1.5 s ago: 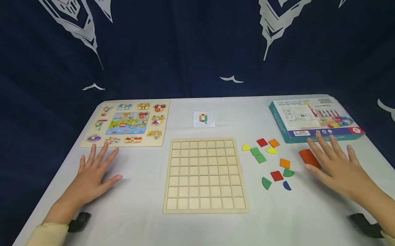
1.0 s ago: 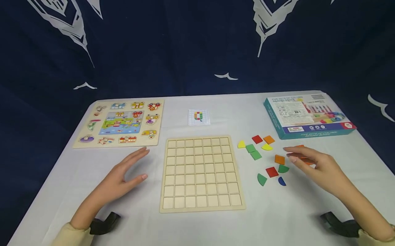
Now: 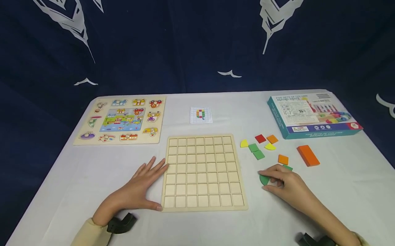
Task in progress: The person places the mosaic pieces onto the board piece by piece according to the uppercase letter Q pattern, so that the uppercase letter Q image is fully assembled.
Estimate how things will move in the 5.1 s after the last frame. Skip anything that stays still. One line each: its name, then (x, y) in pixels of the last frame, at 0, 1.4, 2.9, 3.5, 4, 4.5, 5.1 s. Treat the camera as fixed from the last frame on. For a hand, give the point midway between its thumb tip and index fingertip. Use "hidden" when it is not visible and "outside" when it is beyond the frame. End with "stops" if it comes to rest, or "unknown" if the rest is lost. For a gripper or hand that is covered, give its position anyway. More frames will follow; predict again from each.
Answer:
green quarter-circle tile: (264, 180) (217, 168) (191, 178) stops
right hand: (265, 182) (220, 170) (194, 179) (194, 178) (194, 177) (196, 174) (278, 156)

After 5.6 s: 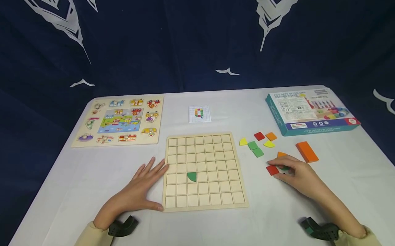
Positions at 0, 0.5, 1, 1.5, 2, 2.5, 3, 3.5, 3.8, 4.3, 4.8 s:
red square tile: (273, 169) (270, 167) (236, 156) (204, 174) (202, 176) stops
light green square tile: (258, 152) (258, 152) (258, 152) (258, 152) (258, 152) (258, 152) (258, 152) (258, 152) (258, 151) (231, 149) (212, 163)
right hand: (275, 170) (274, 167) (240, 158) (208, 175) (205, 177) (210, 171) (263, 151) (260, 150) (262, 149) (234, 148) (213, 163)

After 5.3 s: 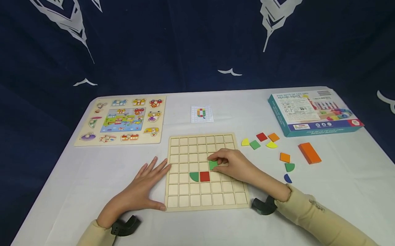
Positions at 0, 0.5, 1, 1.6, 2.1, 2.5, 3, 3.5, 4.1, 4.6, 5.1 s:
light green square tile: (255, 145) (255, 145) (255, 145) (253, 142) (220, 152) (214, 155) stops
green quarter-circle tile: (289, 167) (289, 167) (289, 167) (289, 167) (289, 167) (289, 167) (289, 167) (289, 167) (289, 167) (288, 167) (282, 162)
right hand: (216, 165) (258, 142) (257, 145) (256, 142) (223, 152) (215, 156) (216, 156) (256, 150) (292, 168) (291, 169) (283, 164)

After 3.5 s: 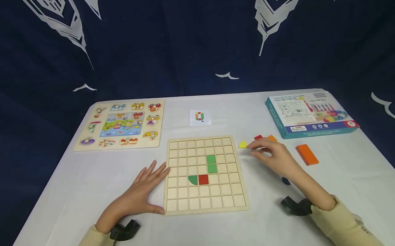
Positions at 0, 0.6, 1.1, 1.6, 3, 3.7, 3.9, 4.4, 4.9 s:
green quarter-circle tile: (287, 169) (287, 169) (286, 169) (280, 164) (213, 177) stops
right hand: (254, 152) (289, 170) (288, 170) (281, 165) (215, 180) (262, 160) (282, 165) (288, 181) (287, 180)

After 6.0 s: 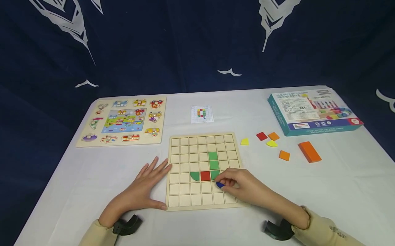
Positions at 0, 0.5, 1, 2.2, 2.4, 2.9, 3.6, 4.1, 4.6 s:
yellow quarter-circle tile: (245, 142) (245, 142) (245, 142) (245, 142) (244, 142) (228, 138) (193, 146) (194, 149) (194, 150)
right hand: (222, 186) (219, 186) (218, 184) (249, 142) (249, 142) (232, 138) (196, 147) (198, 149) (209, 138)

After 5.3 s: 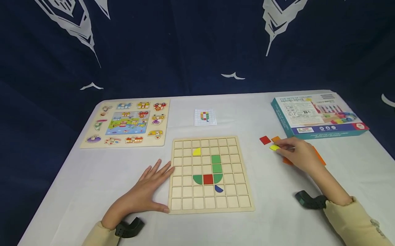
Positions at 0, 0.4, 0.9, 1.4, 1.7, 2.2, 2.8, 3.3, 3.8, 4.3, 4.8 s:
yellow quarter-circle tile: (275, 148) (274, 147) (270, 143) (224, 145) (216, 151) (212, 152) (215, 148) (214, 147) (215, 150) stops
right hand: (281, 148) (276, 148) (269, 144) (226, 147) (218, 151) (215, 152) (218, 148) (219, 145) (217, 145) (217, 146) (274, 140)

